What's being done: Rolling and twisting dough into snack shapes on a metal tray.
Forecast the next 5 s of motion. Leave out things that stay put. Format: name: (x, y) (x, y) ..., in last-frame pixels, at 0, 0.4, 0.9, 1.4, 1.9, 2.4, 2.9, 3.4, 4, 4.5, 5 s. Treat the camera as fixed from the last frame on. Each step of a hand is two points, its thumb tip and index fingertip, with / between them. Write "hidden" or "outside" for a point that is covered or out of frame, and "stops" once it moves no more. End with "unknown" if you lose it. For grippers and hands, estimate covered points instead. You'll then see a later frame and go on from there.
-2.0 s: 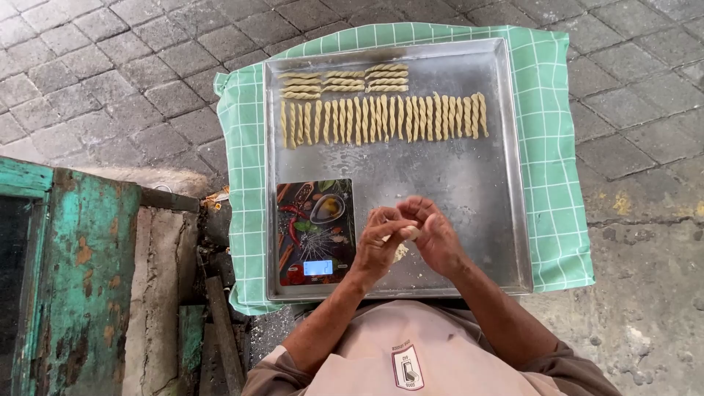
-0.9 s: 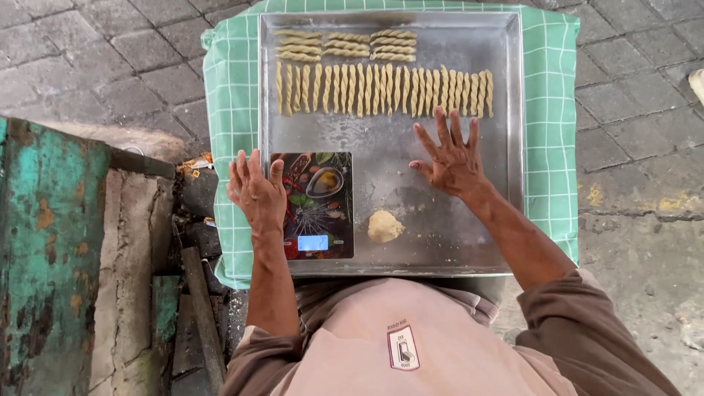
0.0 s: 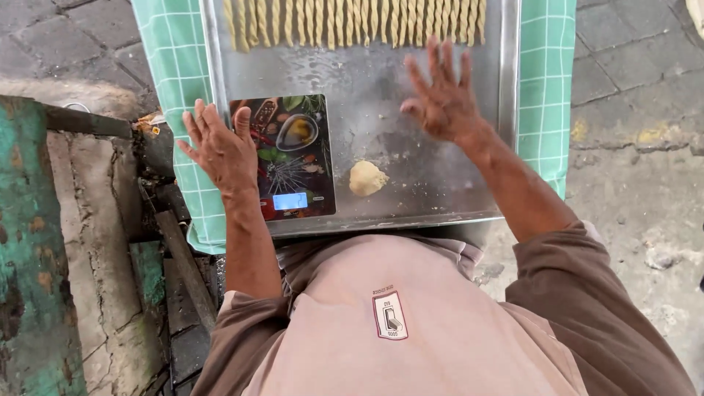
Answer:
small dough strand: hidden hidden hidden hidden (423, 132) (423, 106) hidden hidden (427, 117) (421, 119) (416, 108)
right hand: (405, 105)/(411, 52) (403, 141)/(415, 92) (399, 144)/(405, 92) unknown

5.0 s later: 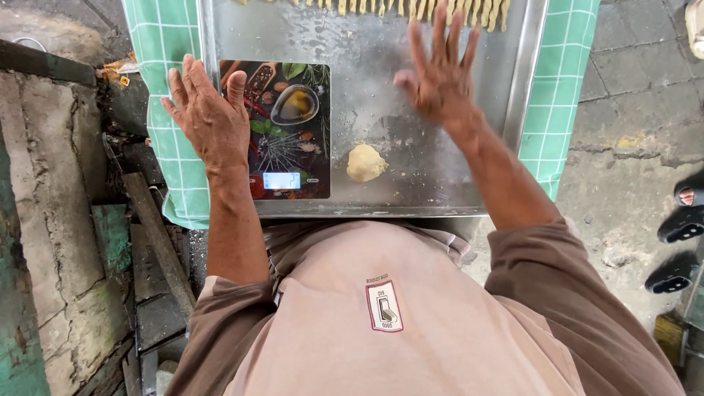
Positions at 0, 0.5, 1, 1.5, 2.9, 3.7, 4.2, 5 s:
small dough strand: (427, 92) (422, 79) (418, 66) (418, 105) hidden (391, 87) (399, 128) (422, 84)
right hand: (398, 80)/(415, 20) (393, 61)/(402, 7) (424, 74)/(424, 65) (444, 103)/(435, 95) unknown

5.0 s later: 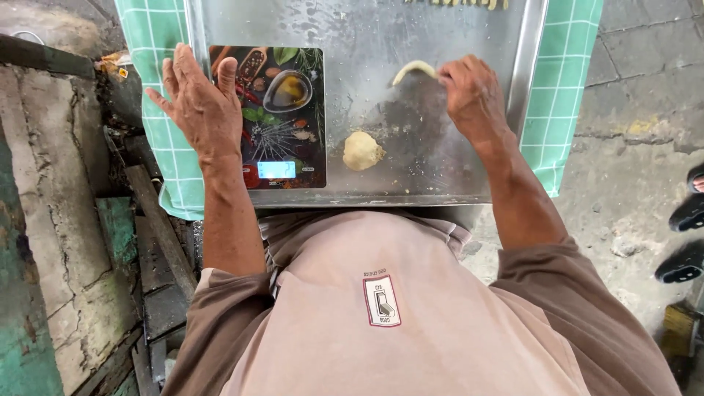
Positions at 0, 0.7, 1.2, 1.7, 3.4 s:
small dough strand: (418, 67) (414, 54) (458, 112) hidden hidden
right hand: (441, 76)/(442, 79) (405, 29)/outside (386, 125)/(386, 80) (374, 47)/outside (380, 53)/outside

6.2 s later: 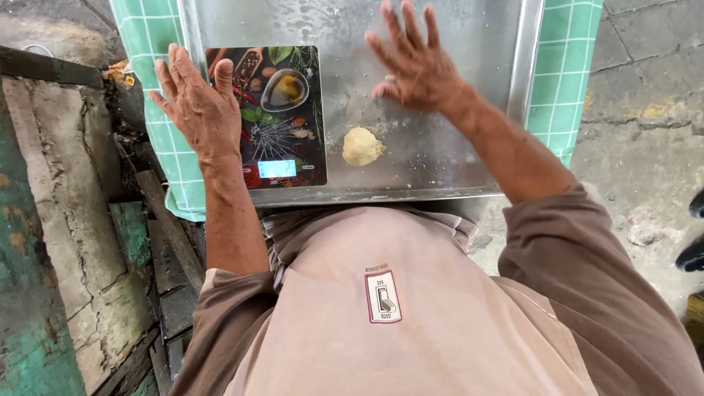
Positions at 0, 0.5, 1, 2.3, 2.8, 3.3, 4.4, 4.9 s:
small dough strand: (392, 78) hidden hidden (421, 71) (420, 72) (410, 65) (397, 85) (413, 86)

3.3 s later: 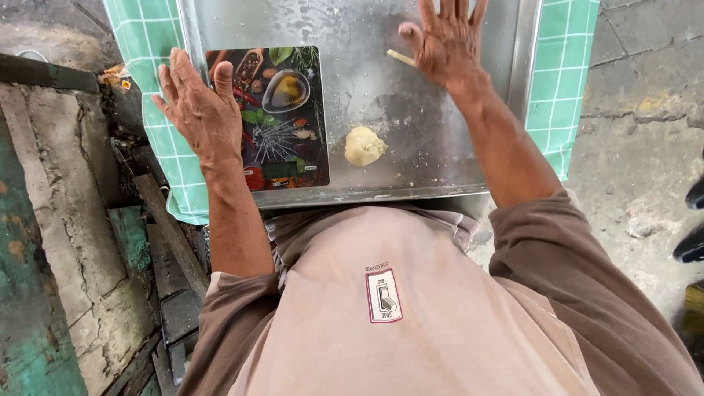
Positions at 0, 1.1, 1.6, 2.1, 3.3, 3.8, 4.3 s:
small dough strand: (408, 61) (396, 81) (411, 82) (405, 81) (421, 53) (415, 64) (417, 62)
left hand: (227, 70)/(178, 51) (227, 70)/(178, 55) (227, 71)/(177, 55) (230, 68)/(178, 53) (373, 57)/(380, 55) (396, 106)/(402, 66) (391, 102)/(400, 62)
right hand: (401, 37)/outside (405, 73)/(398, 62) (438, 83)/(442, 68) (412, 71)/(417, 21) (455, 53)/(455, 51) (411, 105)/(427, 62) (411, 94)/(430, 46)

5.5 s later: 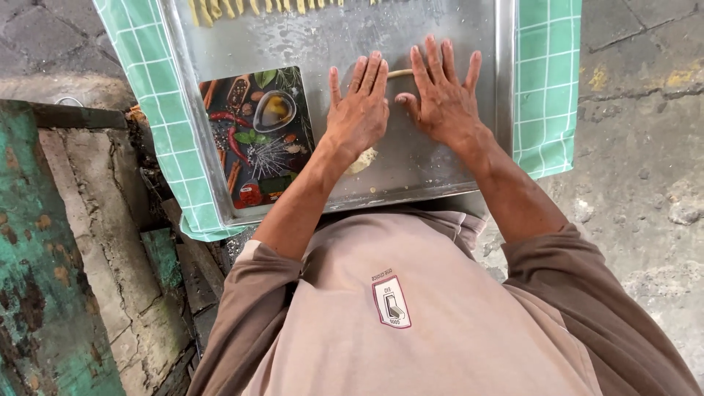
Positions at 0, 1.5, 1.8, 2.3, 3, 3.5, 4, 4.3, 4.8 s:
small dough strand: (400, 73) (395, 116) (409, 87) (421, 70) (416, 85) (409, 80) (402, 97) (399, 101) (390, 107)
left hand: (383, 100)/(385, 62) (294, 133)/(289, 112) (329, 91)/(338, 67) (391, 85)/(422, 80) (388, 78)/(415, 76) (390, 88)/(396, 75) (383, 96)/(386, 90) (381, 100)/(384, 97) (370, 101)/(375, 102)
right hand: (397, 96)/(415, 50) (404, 115)/(406, 111) (416, 85)/(416, 79) (444, 60)/(439, 50) (434, 75)/(426, 78) (440, 72)/(424, 73) (416, 96)/(419, 93) (413, 95)/(416, 89) (398, 116)/(400, 95)

